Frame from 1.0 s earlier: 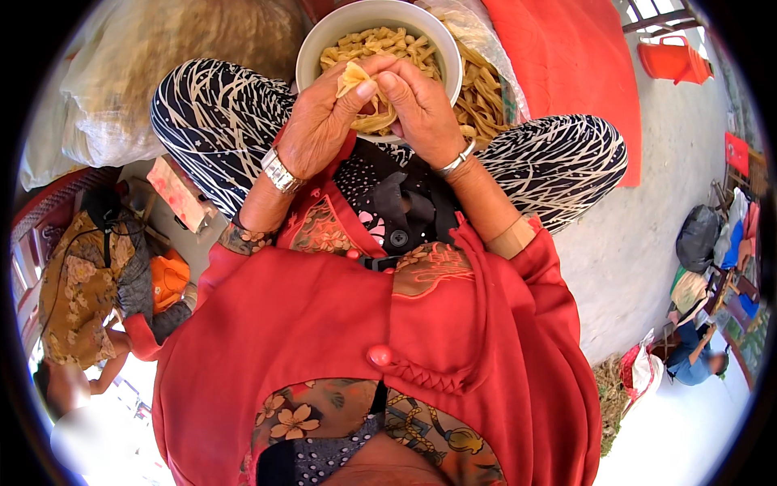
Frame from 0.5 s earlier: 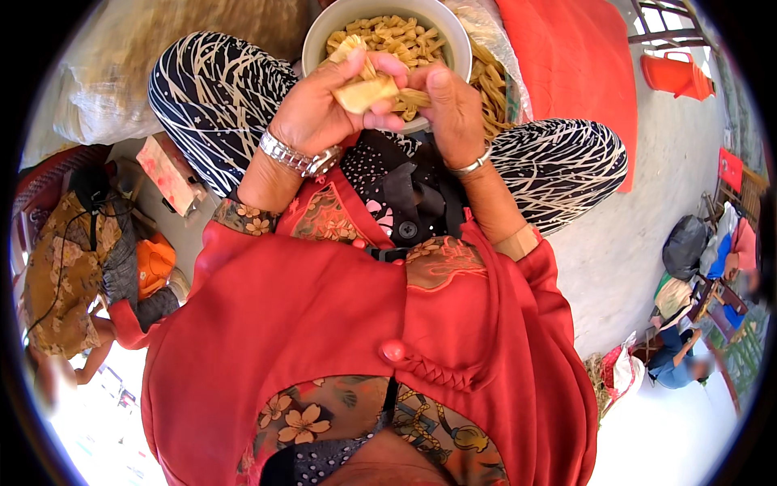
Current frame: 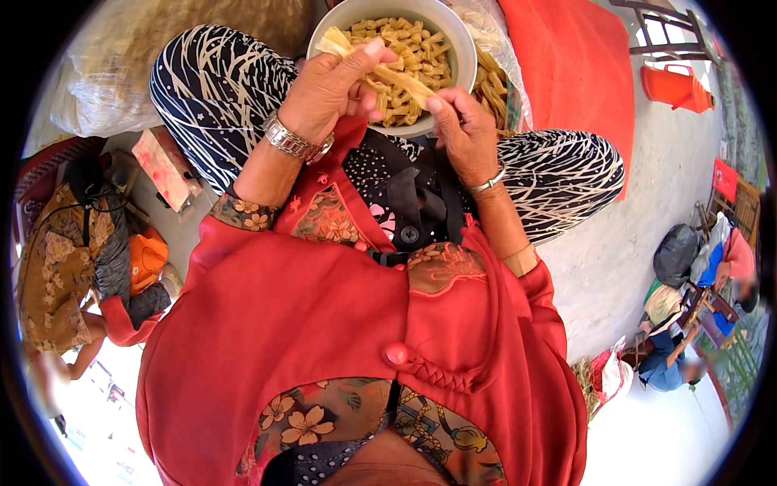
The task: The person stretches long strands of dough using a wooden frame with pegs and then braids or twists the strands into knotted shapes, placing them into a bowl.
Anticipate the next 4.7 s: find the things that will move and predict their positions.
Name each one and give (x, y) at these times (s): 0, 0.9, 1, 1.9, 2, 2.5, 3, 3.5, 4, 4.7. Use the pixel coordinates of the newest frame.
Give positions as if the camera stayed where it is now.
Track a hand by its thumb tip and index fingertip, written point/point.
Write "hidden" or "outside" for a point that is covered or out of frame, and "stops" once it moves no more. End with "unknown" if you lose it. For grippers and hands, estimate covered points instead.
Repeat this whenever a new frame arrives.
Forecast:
long yellow dough strand: (398, 80) (371, 50) (378, 23) outside outside (432, 80) (410, 84) (358, 81) (357, 94) (389, 107)
left hand: (368, 45)/(393, 63) (322, 19)/(331, 20) outside outside outside (401, 62)/(413, 87) (338, 73)/(358, 71) (353, 80)/(353, 73) (350, 71)/(358, 61) (392, 78)/(407, 74)
right hand: (430, 102)/(431, 107) (400, 65)/(410, 89) (409, 32)/(427, 53) outside outside (304, 115)/(312, 104) (296, 135)/(300, 132) (369, 60)/(367, 81) (378, 95)/(377, 100) (411, 86)/(402, 80)

